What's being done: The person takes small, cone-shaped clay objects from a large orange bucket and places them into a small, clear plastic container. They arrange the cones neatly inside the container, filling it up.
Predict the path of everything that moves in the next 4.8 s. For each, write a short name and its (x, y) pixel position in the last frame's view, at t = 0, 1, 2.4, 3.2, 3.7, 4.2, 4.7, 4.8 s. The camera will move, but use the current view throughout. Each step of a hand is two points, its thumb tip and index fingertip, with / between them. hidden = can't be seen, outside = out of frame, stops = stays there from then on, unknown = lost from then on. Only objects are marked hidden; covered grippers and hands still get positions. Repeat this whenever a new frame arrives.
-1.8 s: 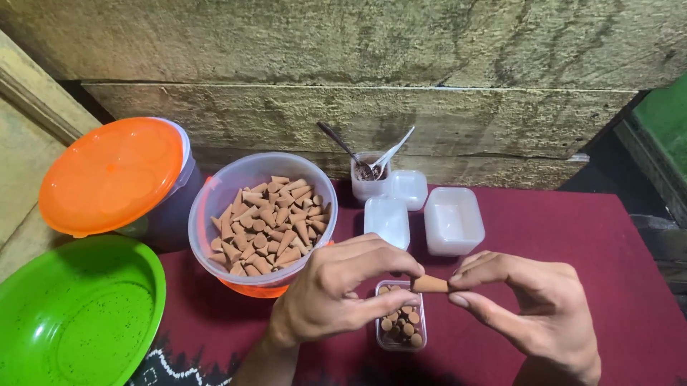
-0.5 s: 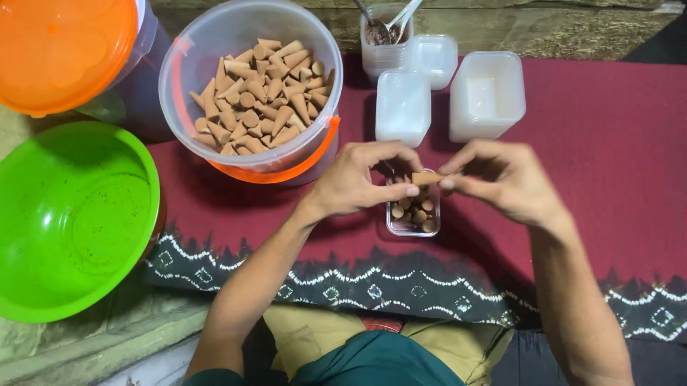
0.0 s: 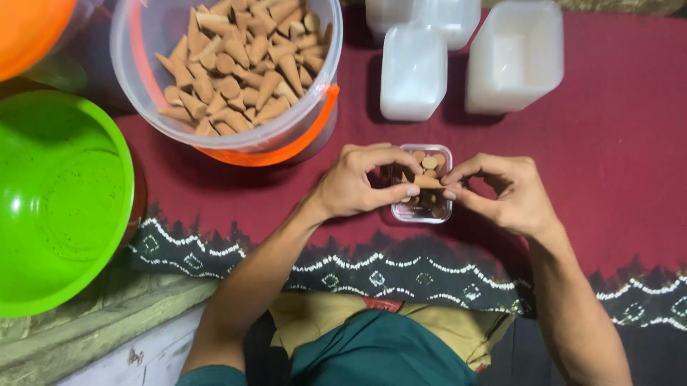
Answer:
tan clay cone: (428, 182) (420, 200) (427, 195) (439, 186) (440, 186) (441, 186) (429, 187) (432, 187)
left hand: (414, 191)/(417, 173) (409, 206)/(412, 194) (416, 196)/(415, 186) (430, 215)/(427, 209) (432, 217)/(431, 214) (432, 218)/(432, 213) (413, 185)/(424, 175) (413, 189)/(425, 176)
right hand: (445, 193)/(445, 181) (438, 200)/(442, 197) (442, 200)/(447, 198) (455, 179)/(453, 179) (453, 179)/(450, 181) (453, 180)/(451, 180) (441, 200)/(444, 187) (442, 194)/(447, 188)

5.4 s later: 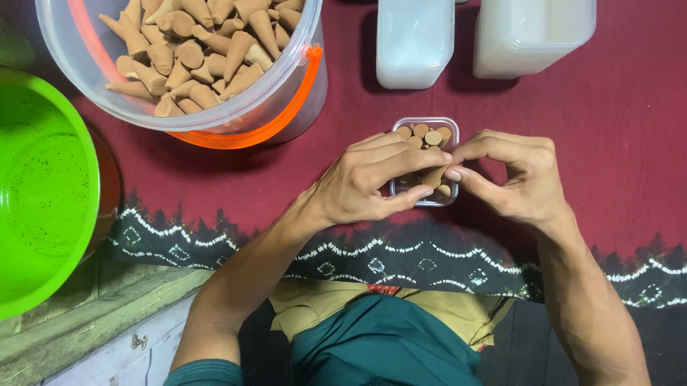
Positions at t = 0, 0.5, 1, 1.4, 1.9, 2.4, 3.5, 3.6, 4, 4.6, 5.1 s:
tan clay cone: (435, 176) (434, 180) (439, 187) (450, 180) (450, 184) (456, 179) (449, 184) (449, 184) (448, 178) (423, 192) hidden
left hand: (435, 186)/(445, 159) (439, 190)/(447, 163) (429, 179)/(438, 176) (429, 181)/(429, 175) (405, 194)/(418, 193) (428, 221)/(436, 202) (399, 191)/(396, 186) (401, 189)/(398, 186) (406, 183)/(404, 180) (399, 177)/(405, 175) (399, 178)/(408, 172)
right hand: (445, 169)/(448, 162) (443, 174)/(446, 165) (440, 177)/(441, 169) (467, 141)/(467, 140) (459, 178)/(456, 158) (466, 166)/(468, 145) (459, 188)/(454, 164) (466, 184)/(458, 165) (464, 172)/(468, 157) (429, 190)/(432, 182) (430, 204)/(422, 193)

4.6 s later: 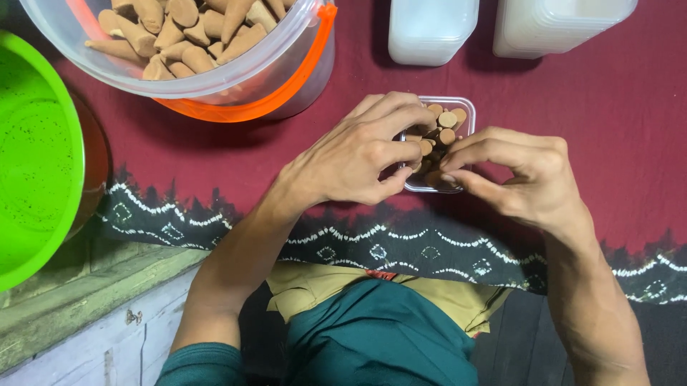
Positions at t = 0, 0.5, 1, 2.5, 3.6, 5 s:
right hand: (442, 176)/(446, 168) (443, 190)/(435, 178) (440, 186)/(431, 171) (441, 188)/(433, 177) (456, 171)/(455, 152) (437, 183)/(431, 172)

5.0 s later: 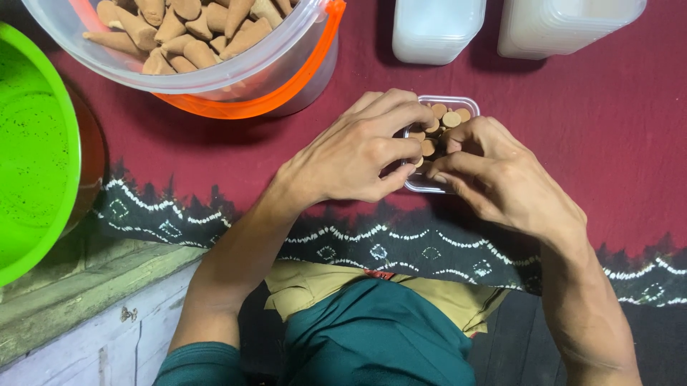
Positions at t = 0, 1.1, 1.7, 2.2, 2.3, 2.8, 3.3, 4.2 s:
left hand: (414, 161)/(423, 155) (414, 162)/(416, 158) (414, 163)/(424, 156) (413, 164)/(425, 156) (414, 165)/(422, 156) (422, 167)/(425, 155) (429, 173)/(416, 170) (423, 167)/(418, 163)
right hand: (441, 182)/(434, 171) (457, 181)/(454, 164) (465, 170)/(460, 159) (465, 163)/(464, 129) (464, 161)/(459, 118) (465, 159)/(460, 117) (472, 144)/(471, 116) (473, 143)/(467, 118)

